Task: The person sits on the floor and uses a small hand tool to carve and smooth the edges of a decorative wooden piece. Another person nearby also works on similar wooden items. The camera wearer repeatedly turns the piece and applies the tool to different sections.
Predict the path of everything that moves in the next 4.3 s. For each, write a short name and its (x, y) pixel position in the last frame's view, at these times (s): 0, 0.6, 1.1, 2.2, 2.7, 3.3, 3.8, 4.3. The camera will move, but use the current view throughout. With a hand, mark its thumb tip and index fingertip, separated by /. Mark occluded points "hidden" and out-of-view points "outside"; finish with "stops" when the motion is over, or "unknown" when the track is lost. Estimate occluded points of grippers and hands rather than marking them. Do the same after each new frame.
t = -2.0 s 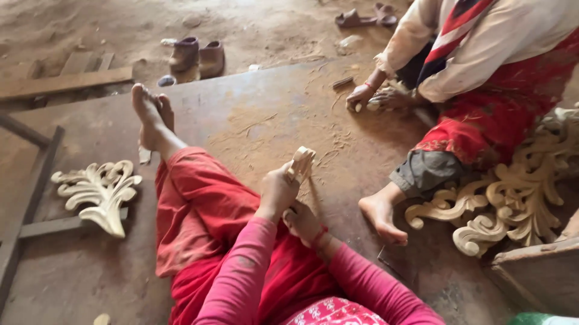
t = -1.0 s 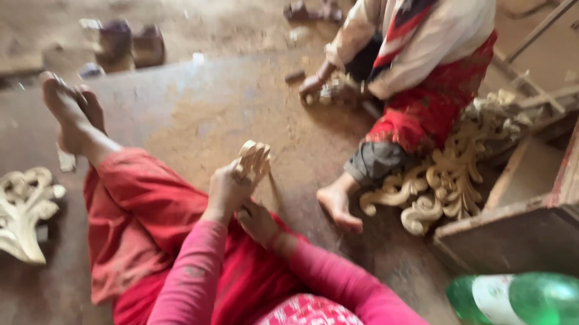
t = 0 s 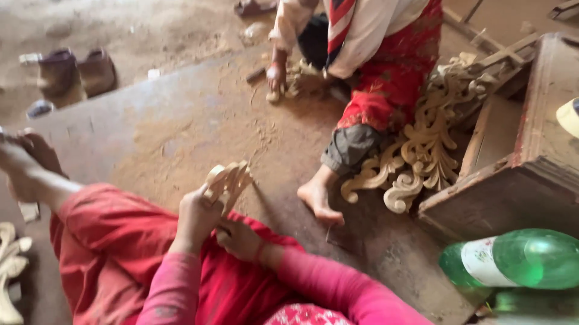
carved wooden leaf ornament: (226, 187) (228, 183) (231, 186) (232, 186) (232, 185) (166, 207) (154, 225) (161, 210)
small dark rolled sanding tool: hidden hidden hidden hidden hidden (214, 229) (185, 261) (185, 233)
left hand: (218, 200)/(218, 185) (220, 194)/(221, 181) (225, 196)/(220, 182) (227, 195)/(221, 186) (220, 197)/(221, 186) (144, 239)/(133, 224) (134, 284)/(122, 267) (161, 258)/(151, 254)
right hand: (219, 231)/(213, 229) (227, 229)/(217, 224) (215, 233)/(221, 241) (222, 234)/(220, 238) (221, 233)/(218, 236) (222, 241)/(208, 225) (191, 271)/(176, 256) (189, 238)/(174, 234)

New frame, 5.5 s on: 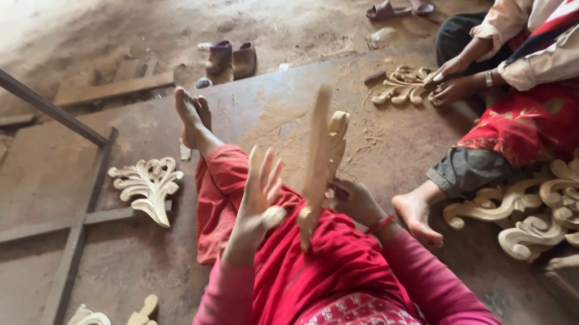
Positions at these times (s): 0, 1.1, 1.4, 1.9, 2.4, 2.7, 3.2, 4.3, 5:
carved wooden leaf ornament: (322, 162) (261, 218) (288, 212) (320, 167) (300, 191) (299, 196) (279, 196) stops
small dark rolled sanding tool: (333, 188) (293, 200) (300, 216) (331, 170) (345, 194) hidden hidden hidden hidden
left hand: (280, 213)/(255, 159) (284, 265)/(287, 259) (277, 219)/(245, 195) (315, 156)/(311, 151) (346, 158)/(343, 153) (347, 171)/(346, 168) (337, 185)/(334, 175) (338, 174)/(338, 173) (339, 177)/(335, 172)
right hand: (327, 203)/(325, 183) (295, 204)/(293, 199) (297, 225)/(295, 212) (339, 181)/(328, 166) (344, 190)/(343, 181) (342, 205)/(338, 193) (315, 219)/(314, 212) (333, 218)/(328, 203) (319, 218)/(317, 216)

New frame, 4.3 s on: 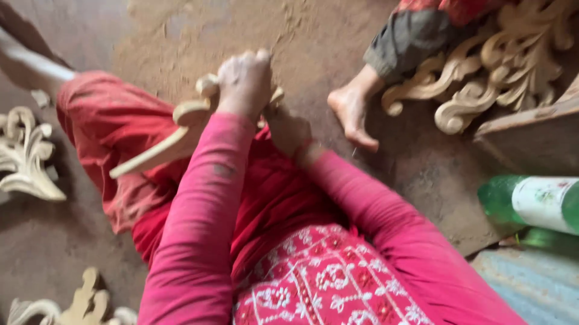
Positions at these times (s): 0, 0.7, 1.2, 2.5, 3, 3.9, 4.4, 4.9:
carved wooden leaf ornament: (206, 110) (203, 113) (209, 106) (204, 108) (195, 111) (201, 113) (189, 116) (188, 114)
left hand: (262, 67)/(262, 65) (264, 70)/(259, 64) (269, 75)/(265, 65) (262, 75)/(257, 64) (257, 74)/(253, 68) (262, 75)/(257, 69) (254, 82)/(251, 77) (256, 78)/(253, 76)
right hand: (271, 118)/(263, 103) (256, 123)/(253, 121) (270, 111)/(270, 103) (260, 116)/(250, 106) (263, 117)/(261, 110) (250, 110)/(250, 111) (249, 119)/(249, 116) (251, 123)/(250, 114)

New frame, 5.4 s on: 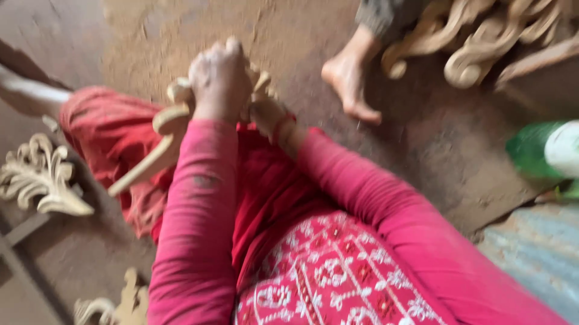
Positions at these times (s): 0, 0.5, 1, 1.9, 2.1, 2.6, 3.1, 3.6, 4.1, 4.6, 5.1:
carved wooden leaf ornament: (182, 116) (185, 116) (237, 83) (254, 74) (254, 71) (252, 75) (249, 72) (251, 70) (254, 67) (256, 64) (260, 64)
left hand: (243, 59)/(236, 55) (244, 63)/(236, 59) (228, 59)/(220, 51) (246, 71)/(241, 62) (246, 54)/(239, 56) (240, 58)/(236, 57) (242, 52)/(230, 55) (246, 49)/(232, 53) (241, 48)/(233, 52) (238, 46)/(236, 48) (250, 49)/(238, 54)
right hand: (247, 114)/(242, 120) (236, 98)/(232, 104) (248, 85)/(251, 93) (268, 78)/(271, 76) (271, 84)/(272, 87) (250, 103)/(259, 104) (249, 106)/(247, 98) (251, 103)/(253, 92) (251, 100)/(249, 90) (256, 103)/(249, 94) (254, 92)/(258, 89)

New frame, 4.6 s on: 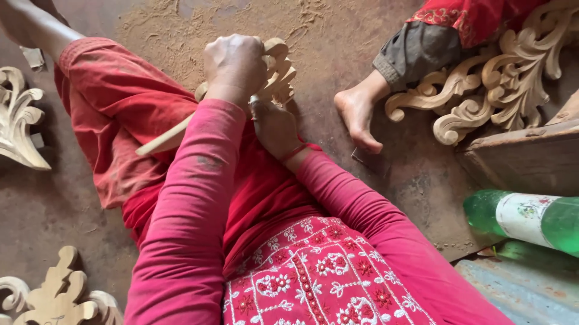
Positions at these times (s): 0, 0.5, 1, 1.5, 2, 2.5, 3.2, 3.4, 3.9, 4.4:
carved wooden leaf ornament: (271, 77) (275, 78) (281, 70) (281, 72) (279, 74) (270, 81) (276, 76) (281, 74) (284, 79) (282, 74)
left hand: (261, 55)/(258, 57) (271, 62)/(258, 62) (270, 56)/(266, 54) (271, 56)/(266, 56) (269, 56)/(262, 56) (256, 59)/(254, 59) (275, 58)/(263, 61) (275, 61)/(267, 61) (273, 67)/(272, 66) (268, 59)/(268, 55)
right hand: (259, 112)/(254, 101) (259, 101)/(263, 99) (254, 111)/(266, 111) (254, 97)/(268, 92) (262, 96)/(264, 96) (259, 109)/(265, 107) (261, 95)/(258, 102) (260, 100)/(265, 102) (250, 110)/(259, 114) (251, 91)/(260, 98)

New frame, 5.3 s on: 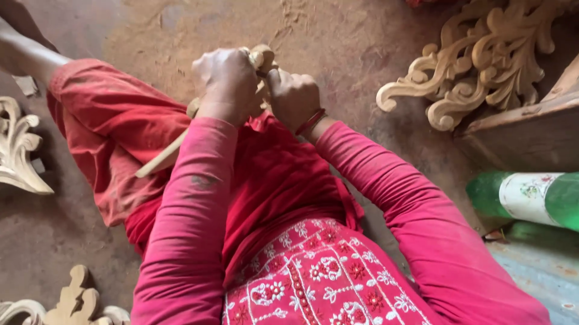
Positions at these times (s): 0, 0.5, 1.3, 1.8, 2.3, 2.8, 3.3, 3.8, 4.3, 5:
carved wooden leaf ornament: (258, 77) (255, 78) (263, 84) (263, 83) (265, 81) (265, 79) (264, 81) (263, 81) (268, 83) (269, 79)
left hand: (256, 73)/(249, 72) (250, 90)/(245, 81) (254, 72)/(250, 77) (255, 76)/(252, 78) (255, 90)/(249, 83) (255, 79)/(250, 76) (254, 79)/(251, 78) (261, 88)/(253, 80) (261, 69)/(256, 75) (258, 69)/(255, 65)
right hand: (268, 83)/(275, 82) (262, 89)/(269, 79) (248, 89)/(249, 93) (253, 96)/(246, 82) (262, 90)/(271, 66) (261, 83)/(266, 74) (271, 80)/(275, 68) (260, 80)/(261, 73) (263, 94)/(261, 95) (307, 92)/(306, 98)

